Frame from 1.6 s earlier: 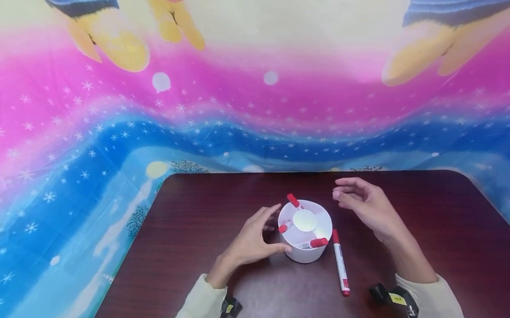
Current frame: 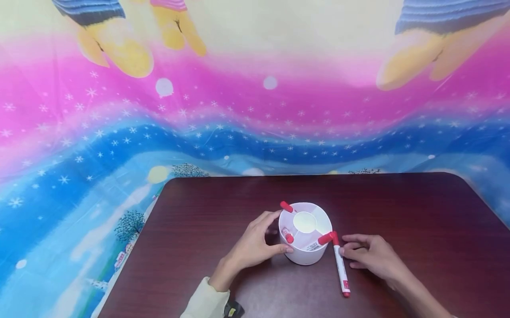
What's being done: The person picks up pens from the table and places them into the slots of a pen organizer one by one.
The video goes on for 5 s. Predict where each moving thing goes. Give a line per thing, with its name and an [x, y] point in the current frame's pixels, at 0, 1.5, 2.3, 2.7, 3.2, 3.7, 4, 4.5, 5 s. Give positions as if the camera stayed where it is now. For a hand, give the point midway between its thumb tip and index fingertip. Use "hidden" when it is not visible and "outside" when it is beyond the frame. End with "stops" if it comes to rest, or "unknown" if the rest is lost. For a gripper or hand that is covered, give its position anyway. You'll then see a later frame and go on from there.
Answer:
white marker with red cap: [340, 264] [350, 229] [347, 202] [341, 199] [339, 198] [334, 202] [332, 204] [329, 208] [326, 210]
right hand: [345, 246] [351, 216] [352, 188] [347, 186] [345, 189] [340, 190] [338, 192] [333, 197] [331, 198]

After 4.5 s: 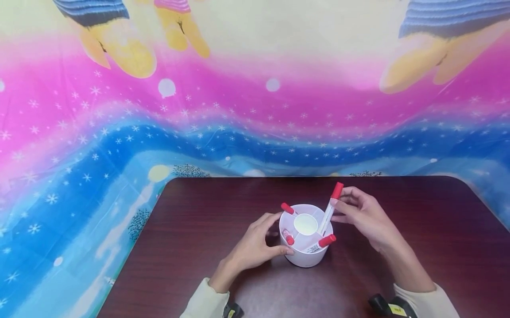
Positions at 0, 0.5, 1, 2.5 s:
white marker with red cap: [330, 210] [328, 212] [327, 212] [321, 222]

